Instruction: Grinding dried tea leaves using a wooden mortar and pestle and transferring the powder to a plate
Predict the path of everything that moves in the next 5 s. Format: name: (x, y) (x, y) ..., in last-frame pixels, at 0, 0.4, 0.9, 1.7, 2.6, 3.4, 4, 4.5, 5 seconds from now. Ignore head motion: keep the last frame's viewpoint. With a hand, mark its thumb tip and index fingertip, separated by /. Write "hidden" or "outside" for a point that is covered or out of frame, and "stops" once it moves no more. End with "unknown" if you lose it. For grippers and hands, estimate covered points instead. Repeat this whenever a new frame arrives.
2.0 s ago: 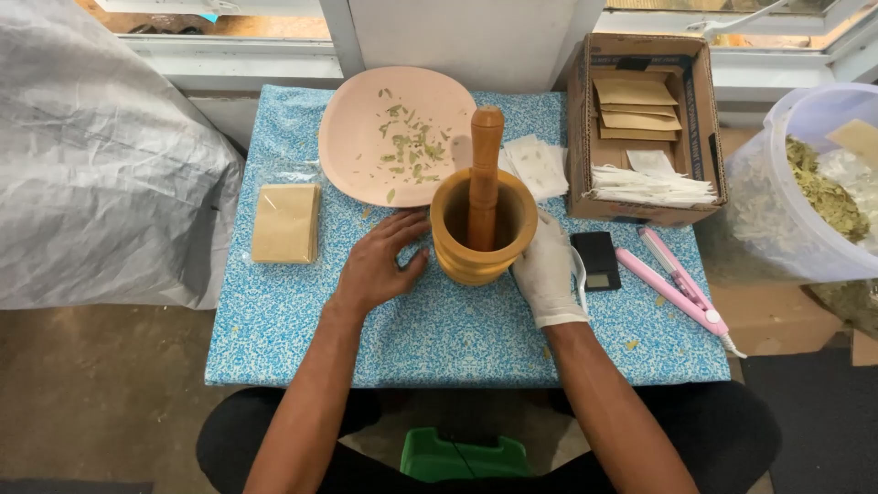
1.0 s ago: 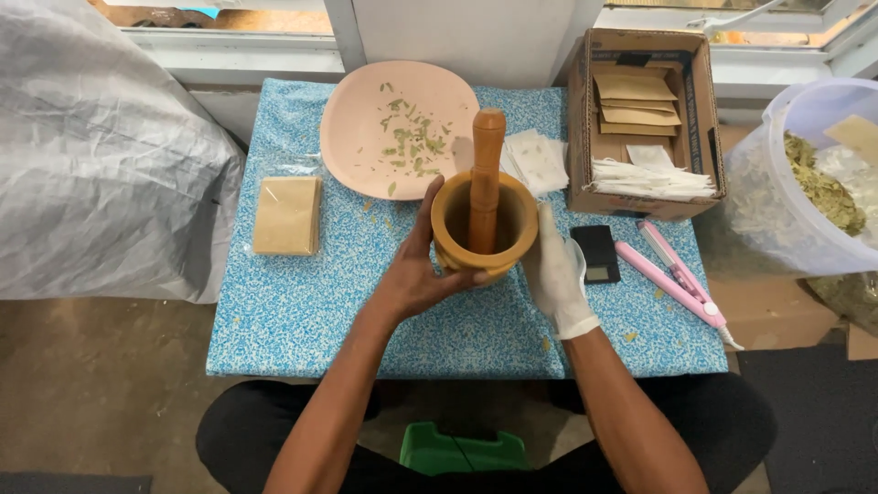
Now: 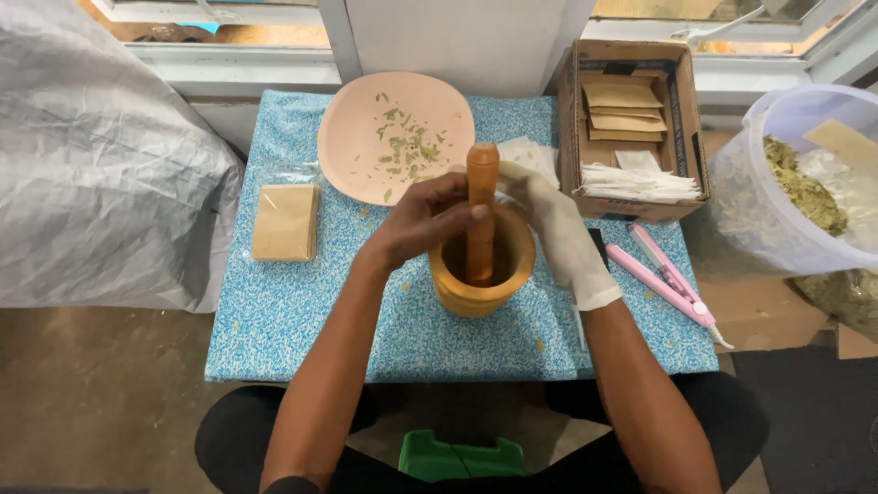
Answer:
wooden pestle: (480, 213) (483, 206) (472, 207) (464, 210) (466, 208) (451, 220) stops
handful of dried tea leaves: hidden hidden hidden hidden hidden hidden (816, 169) (835, 159) (833, 110)
left hand: (492, 216)/(494, 183) (498, 211)/(501, 178) (494, 217)/(499, 207) (494, 222)/(503, 214) (493, 219)/(499, 214) (475, 214)/(483, 166) (484, 311)/(460, 208) (486, 307)/(454, 205) (467, 297)/(446, 194)
right hand: (497, 167)/(474, 160) (476, 199)/(476, 149) (462, 204)/(460, 157) (792, 143)/(808, 120) (772, 202)/(765, 185) (778, 198)/(792, 184) (794, 185)/(804, 175) (814, 160)/(828, 154) (810, 108)/(825, 94)

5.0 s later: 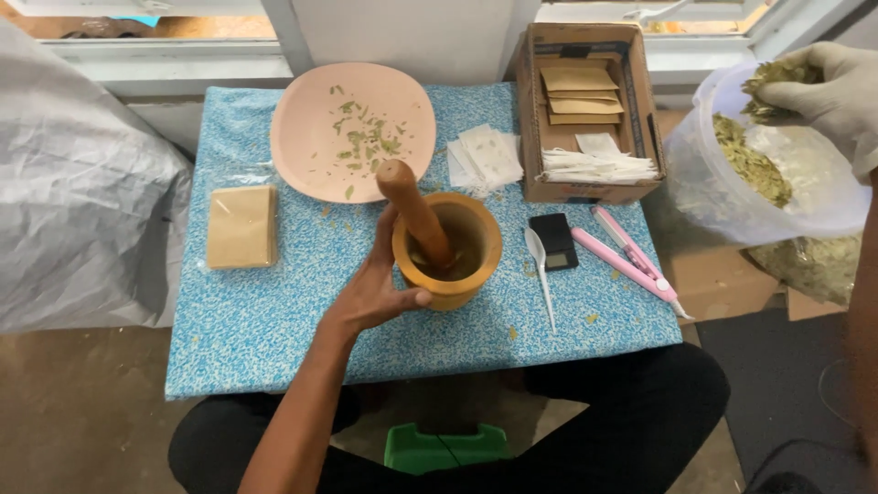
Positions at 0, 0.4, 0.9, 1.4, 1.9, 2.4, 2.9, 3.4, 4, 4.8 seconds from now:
handful of dried tea leaves: (772, 89) (567, 142) (459, 226) (455, 236) (449, 263) stops
left hand: (432, 298)/(406, 192) (392, 240)/(417, 179) (390, 245)/(414, 171) (400, 243)/(422, 172) (393, 242)/(422, 177) (369, 244)/(422, 175) (372, 216)/(435, 188) (373, 210)/(434, 203) (378, 208)/(433, 215) (385, 215)/(409, 252)
right hand: (752, 88)/(764, 74) (549, 152)/(543, 139) (445, 239)/(433, 216) (441, 250)/(435, 216) (447, 230)/(430, 201) (439, 239)/(422, 186) (669, 42)/(642, 33) (691, 152)/(704, 116) (709, 158)/(707, 148) (746, 150)/(759, 119)

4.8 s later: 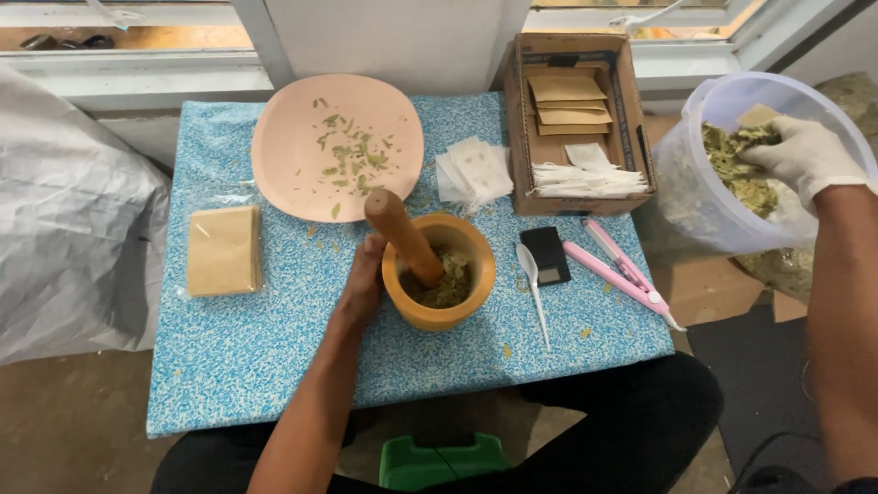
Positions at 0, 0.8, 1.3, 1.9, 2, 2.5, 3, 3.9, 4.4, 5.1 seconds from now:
handful of dried tea leaves: (750, 141) (534, 181) (442, 258) (438, 262) (434, 273) stops
left hand: (375, 237)/(401, 272) (372, 234)/(426, 242) (361, 230)/(429, 223) (357, 232)/(427, 219) (352, 232)/(427, 220) (355, 233)/(427, 227) (359, 238)/(428, 234) (367, 230)/(422, 236) stops
right hand: (734, 158)/(746, 126) (533, 195)/(507, 167) (440, 267)/(416, 238) (442, 268)/(424, 232) (438, 270)/(421, 233) (434, 252)/(419, 226) (462, 216)/(446, 172) (674, 172)/(680, 141) (695, 155)/(696, 170) (722, 196)/(700, 166)

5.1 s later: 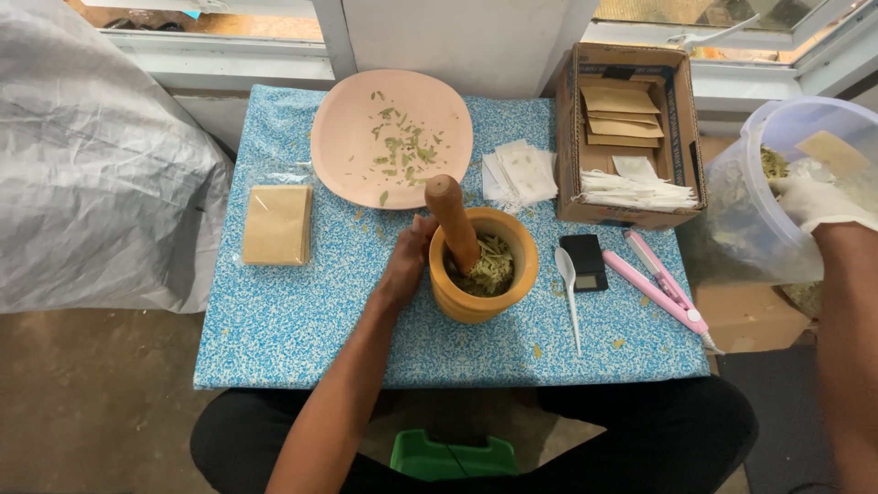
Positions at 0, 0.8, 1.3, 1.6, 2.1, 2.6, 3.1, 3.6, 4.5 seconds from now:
wooden pestle: (456, 225) (456, 225) (456, 225) (456, 225) (456, 225) (456, 225) (456, 225) (461, 214) (496, 214)
handful of dried tea leaves: hidden (813, 172) (746, 109) (582, 180) (501, 242) (491, 257) (489, 268) (489, 268) hidden
left hand: (422, 217)/(472, 226) (420, 215)/(469, 224) (424, 220)/(464, 232) (424, 219)/(469, 227) (427, 216)/(473, 215) (421, 216)/(473, 207) (432, 257)/(464, 196) (484, 313)/(434, 183) (485, 318)/(441, 187)
right hand: (774, 221)/(752, 190) (798, 175)/(810, 162) (745, 120)/(741, 102) (585, 189)/(566, 179) (503, 252)/(487, 233) (494, 242)/(479, 229) (435, 253)/(448, 150) (435, 213)/(419, 159) (485, 175)/(474, 192)

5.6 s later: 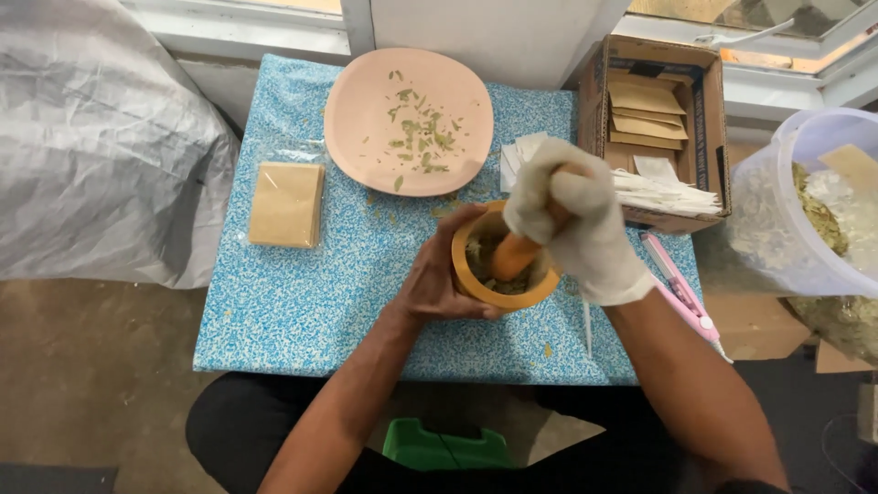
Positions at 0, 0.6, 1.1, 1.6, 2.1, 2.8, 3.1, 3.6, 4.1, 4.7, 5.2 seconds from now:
wooden pestle: (538, 225) (521, 222) (501, 236) (535, 238) (531, 219) (528, 220) (521, 219) (539, 227) (512, 229) stops
right hand: (548, 180)/(528, 206) (521, 195)/(510, 213) (499, 207)/(486, 230) (540, 202)/(526, 223) (529, 192)/(517, 213) (545, 174)/(528, 200) (525, 191)/(510, 212) (547, 178)/(530, 211) (503, 202)/(494, 225) (507, 191)/(498, 216) (500, 191)/(488, 213)

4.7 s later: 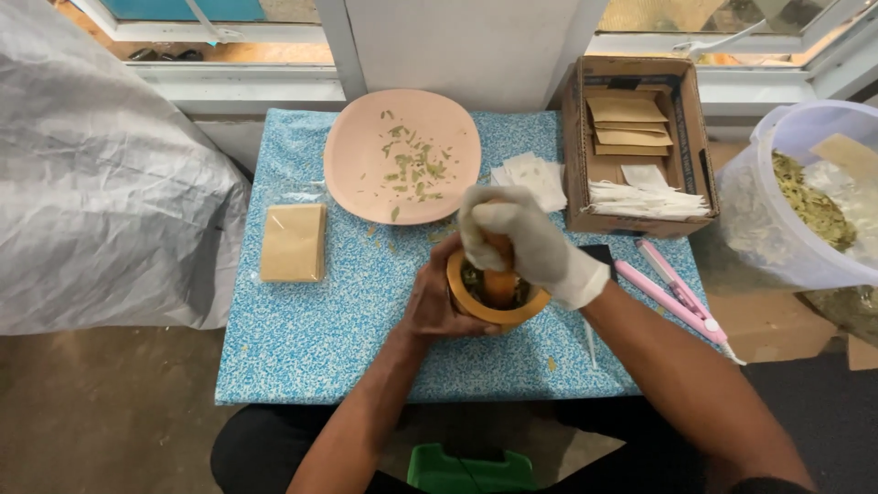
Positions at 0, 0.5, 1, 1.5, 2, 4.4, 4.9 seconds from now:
wooden pestle: (499, 254) (500, 248) (499, 246) (500, 256) (513, 236) (486, 234) (486, 234)
left hand: (501, 333)/(464, 230) (502, 336)/(466, 232) (501, 336)/(466, 233) (502, 332)/(464, 234) (504, 332)/(466, 232) (417, 257)/(466, 227) (429, 252)/(470, 233)
right hand: (477, 216)/(472, 239) (473, 217)/(465, 238) (494, 222)/(480, 243) (480, 246)/(472, 253) (517, 189)/(505, 234) unknown

